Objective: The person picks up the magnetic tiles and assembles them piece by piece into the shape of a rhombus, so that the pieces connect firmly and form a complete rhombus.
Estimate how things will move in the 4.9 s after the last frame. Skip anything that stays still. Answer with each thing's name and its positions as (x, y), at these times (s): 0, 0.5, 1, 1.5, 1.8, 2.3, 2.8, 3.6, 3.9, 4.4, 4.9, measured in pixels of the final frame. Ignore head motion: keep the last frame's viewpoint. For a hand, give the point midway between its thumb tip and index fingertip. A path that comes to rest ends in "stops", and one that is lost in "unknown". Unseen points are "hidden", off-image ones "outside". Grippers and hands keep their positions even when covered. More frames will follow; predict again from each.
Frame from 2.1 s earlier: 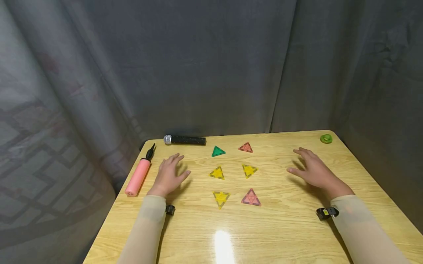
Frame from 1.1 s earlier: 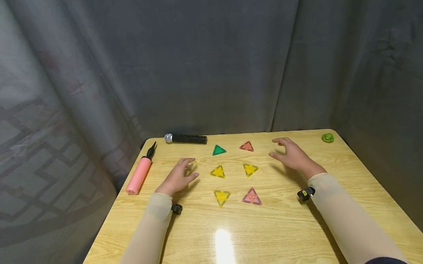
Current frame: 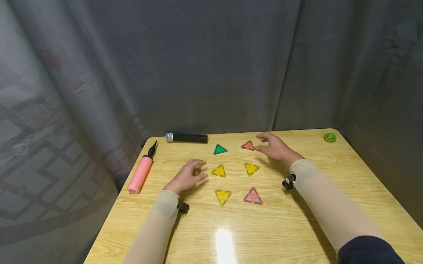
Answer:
yellow triangular magnetic tile: (219, 172) (219, 172) (217, 170) (209, 167) (205, 166) (198, 164) stops
left hand: (208, 170) (216, 175) (217, 178) (209, 176) (205, 175) (199, 174) (197, 173) (196, 173) (196, 173) (199, 173) (200, 172)
right hand: (259, 142) (252, 145) (248, 147) (243, 150) (239, 151) (230, 151) (226, 153) (224, 154) (225, 155) (230, 157) (231, 154)

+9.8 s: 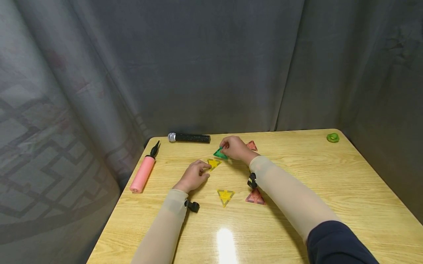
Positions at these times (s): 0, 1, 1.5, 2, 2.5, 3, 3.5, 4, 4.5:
yellow triangular magnetic tile: (213, 164) (215, 163) (215, 163) (215, 164) (215, 164) (215, 163) (216, 164) (219, 162) (225, 162)
left hand: (213, 172) (214, 171) (214, 172) (214, 172) (214, 172) (214, 173) (214, 173) (216, 179) (221, 188)
right hand: (222, 151) (219, 153) (219, 155) (223, 160) (223, 162) (223, 162) (224, 161) (228, 160) (233, 160)

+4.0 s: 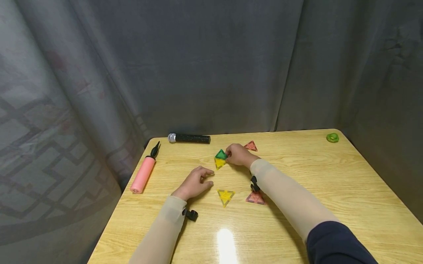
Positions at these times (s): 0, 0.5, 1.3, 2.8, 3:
green triangular magnetic tile: (221, 155) (226, 154) (230, 155) stops
yellow triangular magnetic tile: (219, 163) (225, 163) (229, 163) stops
left hand: (216, 180) (222, 189) (229, 197) stops
right hand: (228, 161) (234, 160) (239, 160) stops

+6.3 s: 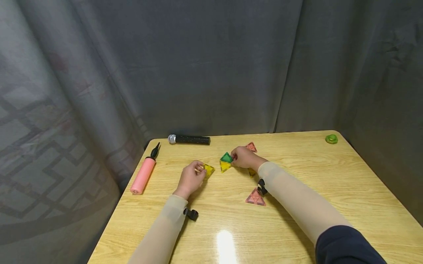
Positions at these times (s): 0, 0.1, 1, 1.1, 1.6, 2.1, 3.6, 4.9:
green triangular magnetic tile: (226, 158) (226, 158) (221, 160) (221, 160) (219, 160) (218, 161) (219, 161) (219, 165)
yellow triangular magnetic tile: (225, 166) (224, 166) (220, 168) (219, 168) stops
right hand: (235, 164) (234, 165) (230, 166) (229, 166) (227, 167) (226, 168) stops

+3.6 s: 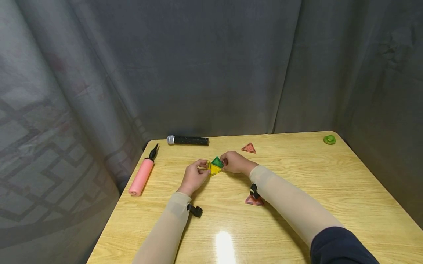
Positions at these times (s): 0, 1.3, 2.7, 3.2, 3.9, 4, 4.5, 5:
yellow triangular magnetic tile: (250, 171) (250, 171) (250, 171) (252, 173) (258, 172) (260, 172) (264, 169) (266, 165)
right hand: (224, 170) (222, 170) (243, 170) (249, 176) (258, 174) (260, 173) (263, 171) (266, 165)

